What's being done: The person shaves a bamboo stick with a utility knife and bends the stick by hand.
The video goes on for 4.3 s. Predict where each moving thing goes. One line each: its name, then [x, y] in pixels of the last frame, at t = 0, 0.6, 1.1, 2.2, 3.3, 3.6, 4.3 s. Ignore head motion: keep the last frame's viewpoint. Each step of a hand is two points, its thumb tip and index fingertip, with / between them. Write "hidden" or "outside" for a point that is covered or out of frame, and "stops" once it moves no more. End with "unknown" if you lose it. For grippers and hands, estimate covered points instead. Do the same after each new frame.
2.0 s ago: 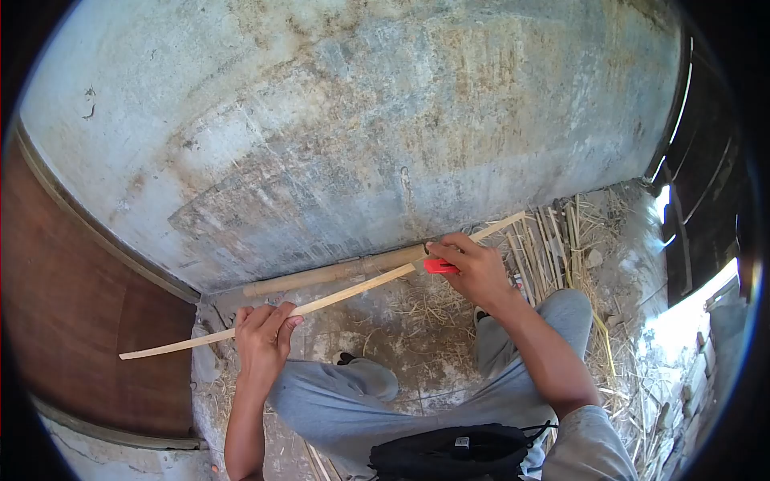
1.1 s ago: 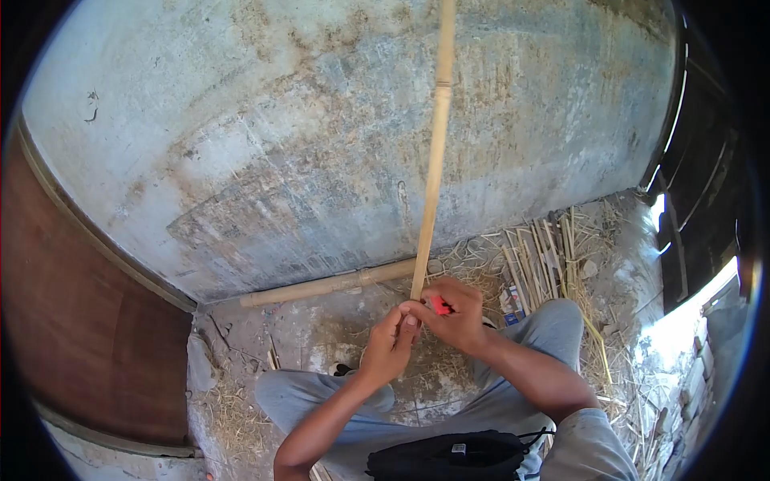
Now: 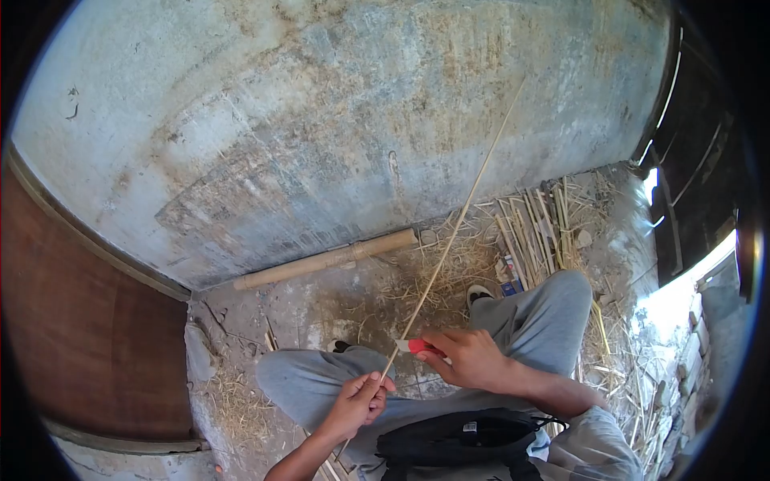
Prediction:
thin bamboo strip: [440, 262] [433, 290] [435, 286] [429, 310] [421, 307] stops
red utility knife: [420, 346] [412, 366] [412, 368] [448, 307] [410, 368] [405, 378] [398, 388]
left hand: [376, 371]/[391, 389] [377, 391]/[387, 408] [378, 389]/[388, 406] [363, 427]/[374, 442] [355, 423]/[369, 435] stops
right hand: [422, 359]/[428, 341] [415, 376]/[421, 362] [414, 379]/[422, 361] [446, 313]/[454, 301] [409, 376]/[405, 362] [405, 389]/[404, 374] [400, 399]/[407, 386]

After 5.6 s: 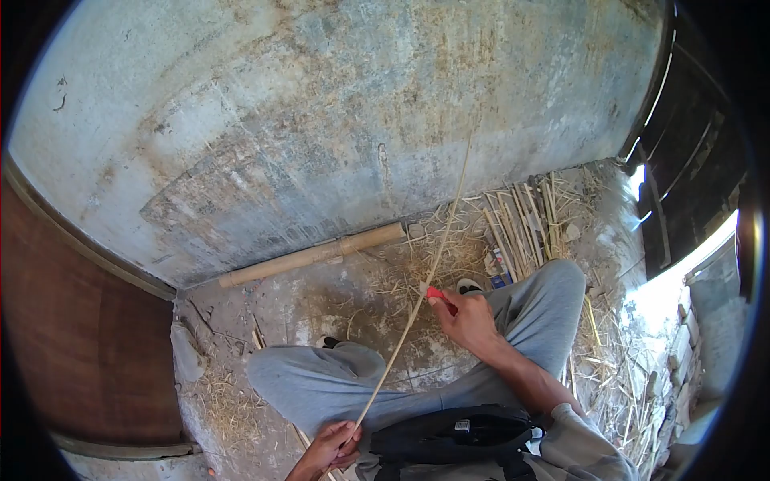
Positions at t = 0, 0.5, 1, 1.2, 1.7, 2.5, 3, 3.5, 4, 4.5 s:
thin bamboo strip: [416, 309] [397, 302] [400, 294] [399, 314] [404, 312] [410, 309] [405, 323] [406, 322] [408, 304] [387, 293]
red utility knife: [437, 296] [459, 274] [437, 280] [418, 297] [412, 291] [494, 218] [411, 310] [404, 304] [422, 272] [519, 211]
left hand: [349, 423]/[356, 437] [333, 440]/[337, 460] [340, 443]/[343, 444] [338, 444]/[339, 439] [336, 444]/[335, 437] [343, 439]/[341, 434] [342, 440]/[338, 432] [341, 438]/[341, 432] [341, 435]/[341, 430] [334, 434]/[338, 439]
right hand: [436, 301]/[444, 301] [451, 280]/[448, 284] [424, 291]/[425, 270] [423, 301]/[409, 283] [416, 297]/[407, 290] [469, 214]/[465, 209] [420, 313]/[413, 305] [421, 311]/[413, 299] [413, 284]/[417, 283] [502, 199]/[496, 206]

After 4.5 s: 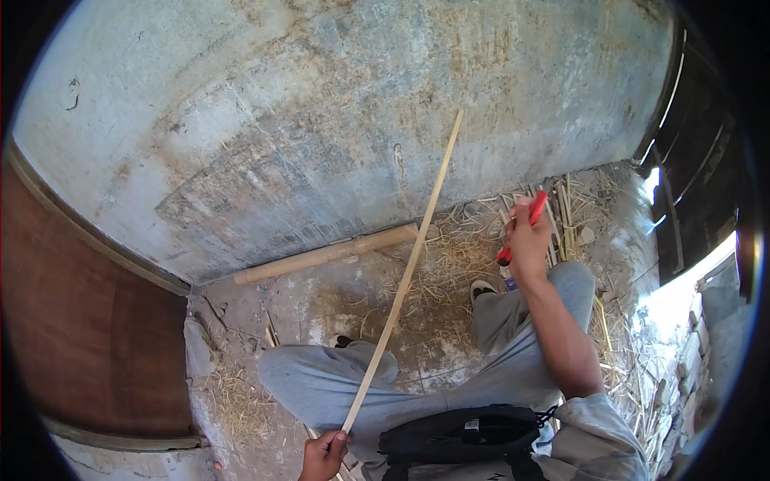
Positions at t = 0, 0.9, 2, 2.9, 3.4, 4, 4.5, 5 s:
thin bamboo strip: [401, 293] [420, 285] [424, 284] [415, 277] [401, 277] [396, 264] stops
red utility knife: [533, 214] [466, 247] [473, 241] [481, 227] [430, 258] [410, 276] stops
left hand: [342, 433]/[346, 437] [347, 441]/[347, 446] [372, 407]/[354, 379] [412, 296]/[420, 295] [394, 292]/[411, 298] [388, 291]/[403, 293] stops
right hand: [516, 202]/[511, 209] [442, 246]/[440, 237] [444, 245]/[445, 240] [463, 226]/[465, 233] [432, 263]/[432, 247] [411, 282]/[413, 272] stops

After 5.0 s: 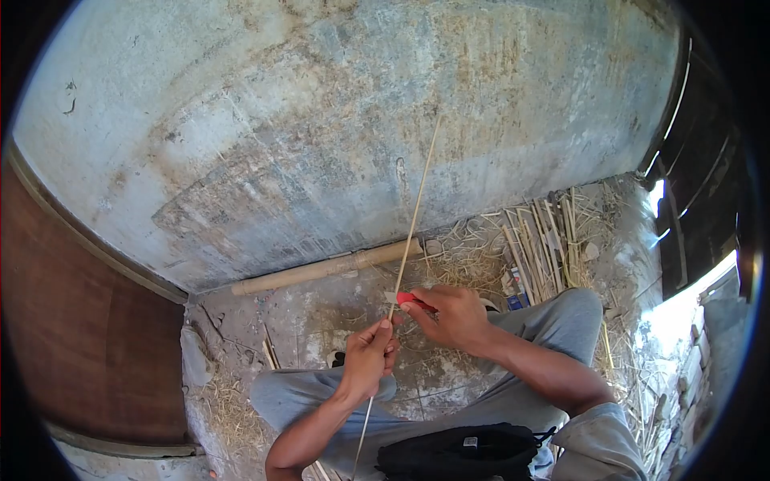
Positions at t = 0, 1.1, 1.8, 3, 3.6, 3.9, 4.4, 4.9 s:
thin bamboo strip: [397, 289] [396, 297] [394, 303] [387, 311] [385, 316] [381, 316] [387, 332] [379, 355]
red utility knife: [409, 299] [414, 281] [420, 263] [402, 315] [407, 297] [404, 293] [427, 260] [428, 257]
left hand: [387, 320]/[401, 323] [387, 322]/[401, 328] [379, 349]/[391, 351] [364, 385]/[375, 379] [362, 399]/[377, 397] [358, 406]/[371, 399] [351, 432]/[364, 430] [337, 455]/[352, 447]
right hand: [410, 309]/[416, 296] [413, 289]/[421, 279] [420, 269]/[425, 259] [403, 328]/[408, 309] [407, 307]/[415, 292] [406, 301]/[414, 286] [426, 268]/[435, 258] [427, 265]/[436, 253]

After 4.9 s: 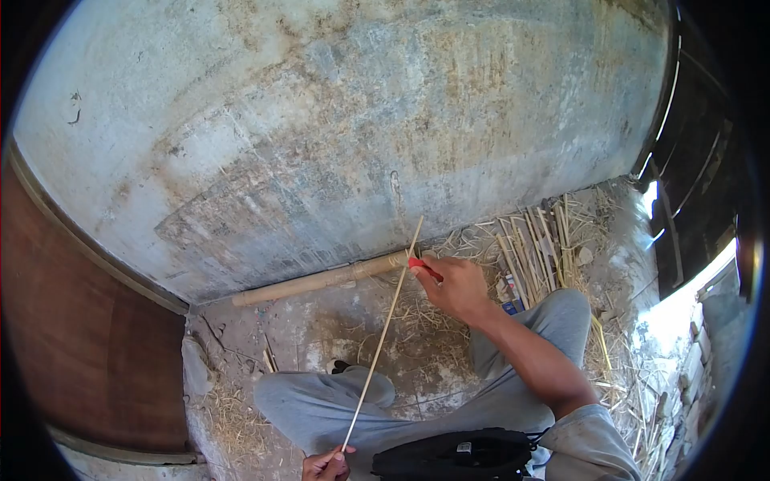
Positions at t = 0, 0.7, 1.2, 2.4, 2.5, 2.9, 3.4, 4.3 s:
thin bamboo strip: [375, 358] [344, 396] [391, 329] [391, 299] [392, 298] [389, 298] [385, 303] [381, 305]
red utility knife: [419, 265] [456, 243] [468, 224] [403, 314] [404, 313] [402, 324] [397, 330] [390, 329]
left hand: [336, 455]/[350, 447] [315, 478]/[331, 474] [362, 415]/[371, 402] [384, 334]/[397, 333] [386, 337]/[398, 330] [382, 337]/[396, 335] [381, 337]/[393, 341] [378, 342]/[387, 347]
right hand: [418, 272]/[426, 261] [455, 245]/[461, 248] [465, 225]/[469, 226] [401, 321]/[406, 314] [402, 319]/[406, 312] [398, 332]/[403, 323] [397, 339]/[402, 327] [391, 339]/[397, 325]

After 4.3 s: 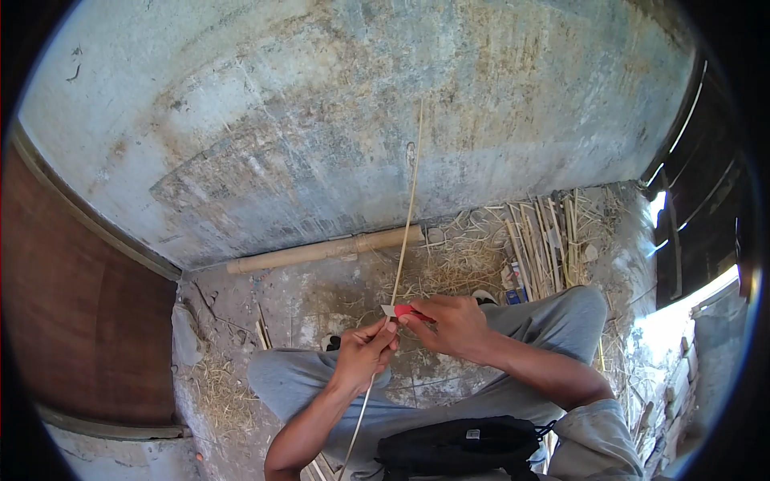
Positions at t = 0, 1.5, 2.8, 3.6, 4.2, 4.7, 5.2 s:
thin bamboo strip: [397, 283] [400, 272] [432, 287] [418, 326] [373, 321] [375, 295] [386, 294]
red utility knife: [407, 310] [411, 297] [474, 222] [493, 211] [488, 261] [428, 294] [439, 280]
left hand: [391, 323]/[400, 329] [392, 330]/[399, 330] [407, 361]/[413, 354] [359, 437]/[362, 429] [346, 447]/[339, 433] [357, 421]/[350, 405] [365, 412]/[365, 406]
right hand: [407, 322]/[414, 307] [411, 307]/[421, 293] [470, 226]/[475, 219] [492, 212]/[494, 211] [484, 259]/[496, 262] [427, 303]/[433, 293] [441, 293]/[454, 281]

